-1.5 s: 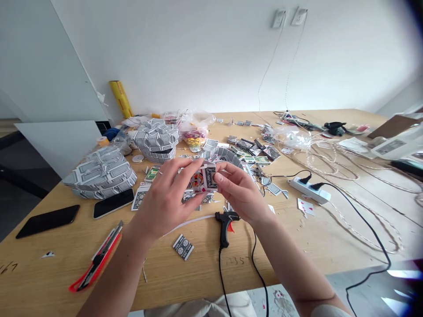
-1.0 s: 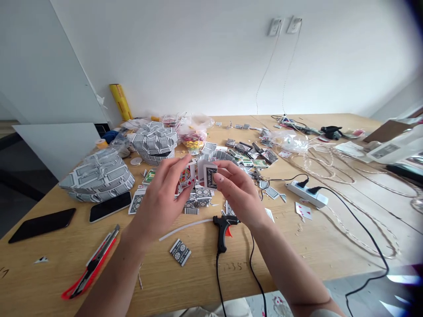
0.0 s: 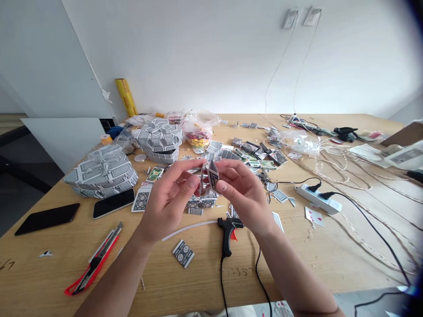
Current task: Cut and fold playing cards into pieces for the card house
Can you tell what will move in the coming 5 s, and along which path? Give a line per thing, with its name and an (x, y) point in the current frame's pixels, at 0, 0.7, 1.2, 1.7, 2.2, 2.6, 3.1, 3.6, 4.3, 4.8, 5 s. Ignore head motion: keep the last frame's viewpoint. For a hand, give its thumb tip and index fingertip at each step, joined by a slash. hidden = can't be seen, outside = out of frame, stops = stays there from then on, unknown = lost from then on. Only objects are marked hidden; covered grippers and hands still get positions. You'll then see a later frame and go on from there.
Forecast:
folded playing card piece: (207, 178) (203, 170) (205, 174) (204, 175) (203, 175) (203, 178) (205, 176) (209, 185) (215, 177) (213, 181) (217, 176)
left hand: (199, 179)/(206, 162) (202, 181)/(197, 161) (202, 186)/(204, 165) (202, 186)/(204, 166) (198, 186)/(206, 167) (199, 187)/(208, 171) (202, 185)/(205, 168) (203, 196)/(211, 177) (205, 192)/(215, 183) (200, 189)/(212, 184) (197, 189)/(210, 186)
right hand: (216, 184)/(216, 167) (211, 184)/(210, 165) (212, 187)/(210, 165) (211, 186)/(209, 166) (211, 186)/(209, 166) (211, 192)/(208, 169) (209, 190)/(207, 171) (212, 198)/(216, 182) (209, 193)/(219, 184) (214, 187)/(220, 182) (219, 190)/(218, 188)

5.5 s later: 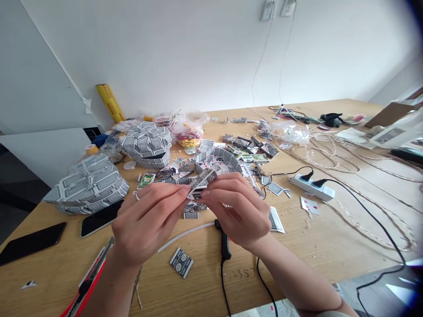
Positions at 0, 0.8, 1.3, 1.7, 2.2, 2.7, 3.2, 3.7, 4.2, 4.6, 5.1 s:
left hand: (184, 198)/(194, 194) (184, 196)/(190, 188) (185, 194)/(193, 184) (186, 194)/(192, 186) (191, 196)/(198, 188) (191, 195)/(201, 190) (174, 187)/(182, 188) (184, 192)/(196, 193) (189, 192)/(195, 180) (191, 187)/(182, 173) (187, 187)/(184, 195)
right hand: (207, 196)/(200, 198) (206, 195)/(198, 199) (206, 195)/(198, 197) (205, 194)/(198, 195) (206, 192)/(199, 194) (203, 193)/(201, 195) (204, 190)/(212, 181) (203, 182)/(199, 168) (202, 187)/(204, 170) (202, 189)/(205, 171) (198, 193)/(207, 189)

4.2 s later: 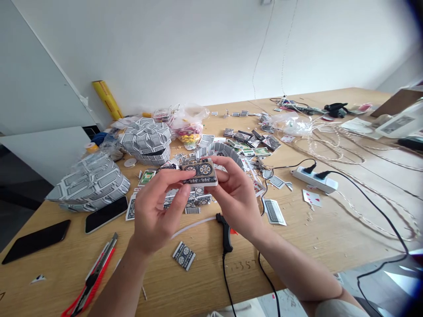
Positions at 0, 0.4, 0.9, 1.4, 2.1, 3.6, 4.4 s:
folded playing card piece: (200, 173) (197, 174) (197, 181) (197, 190) (194, 186) (193, 181) (189, 184)
left hand: (188, 187)/(194, 175) (190, 183)/(180, 169) (186, 182)/(183, 190) (193, 187)/(186, 192) (186, 181)/(184, 172) (191, 180)/(191, 178) (190, 182)/(188, 188)
right hand: (201, 182)/(203, 165) (201, 184)/(204, 165) (197, 188)/(207, 184) (197, 197)/(202, 204) (189, 199)/(196, 181) (195, 188)/(185, 167) (191, 190)/(183, 173)

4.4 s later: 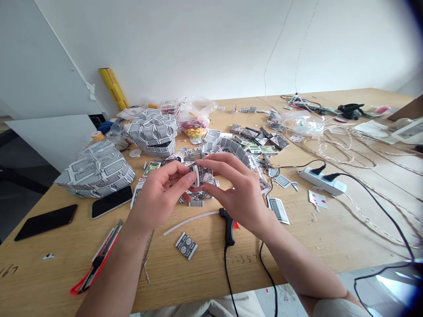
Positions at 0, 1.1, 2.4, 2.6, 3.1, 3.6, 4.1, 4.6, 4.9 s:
left hand: (202, 174)/(198, 180) (197, 176)/(190, 187) (204, 179)/(197, 181) (205, 177)/(197, 184) (197, 175)/(194, 182) (199, 179)/(199, 179) (204, 178)/(201, 187) (197, 174)/(200, 183) (192, 168)/(194, 184)
right hand: (200, 182)/(194, 164) (197, 186)/(190, 168) (202, 179)/(196, 165) (202, 179)/(197, 165) (199, 182)/(197, 164) (205, 174)/(205, 174) (208, 173)/(209, 174) (217, 163)/(216, 174) (210, 168)/(209, 181)

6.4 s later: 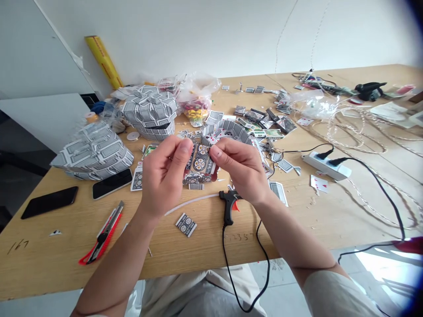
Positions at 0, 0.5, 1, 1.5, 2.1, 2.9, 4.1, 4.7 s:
folded playing card piece: (202, 159) (198, 160) (193, 196) (192, 199) stops
left hand: (189, 143)/(188, 165) (189, 141)/(187, 160) (150, 137)/(159, 138) (152, 157)/(151, 161) (191, 178)/(194, 169) (190, 177)/(192, 172) (190, 180)/(191, 174) (145, 169)/(144, 169)
right hand: (209, 147)/(213, 168) (205, 148)/(216, 174) (190, 188)/(190, 194) (202, 173)/(198, 174) (203, 174)/(196, 170) (201, 173)/(196, 170) (202, 176)/(197, 170) (200, 178)/(198, 171)

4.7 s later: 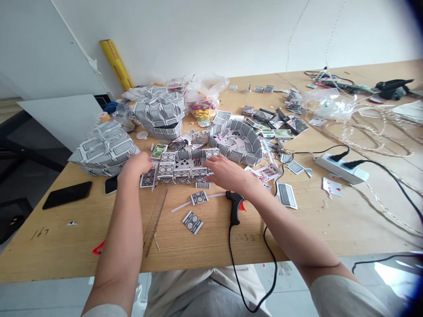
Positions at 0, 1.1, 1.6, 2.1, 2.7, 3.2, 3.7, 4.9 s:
black-backed playing card: hidden hidden (162, 149) (194, 149) (199, 151) (200, 151) (201, 149) (197, 145)
left hand: (153, 167)/(152, 166) (157, 170)/(152, 160) (170, 147)/(163, 132) (200, 156)/(192, 136) (194, 145)/(190, 129) (197, 142)/(191, 132) (206, 154)/(200, 125) (211, 168)/(202, 120)
right hand: (207, 177)/(205, 170) (207, 180)/(206, 170) (192, 169)/(192, 161) (196, 173)/(197, 155) (202, 158)/(198, 151) (202, 159)/(198, 152) (205, 153)/(202, 148) (204, 152)/(204, 144)

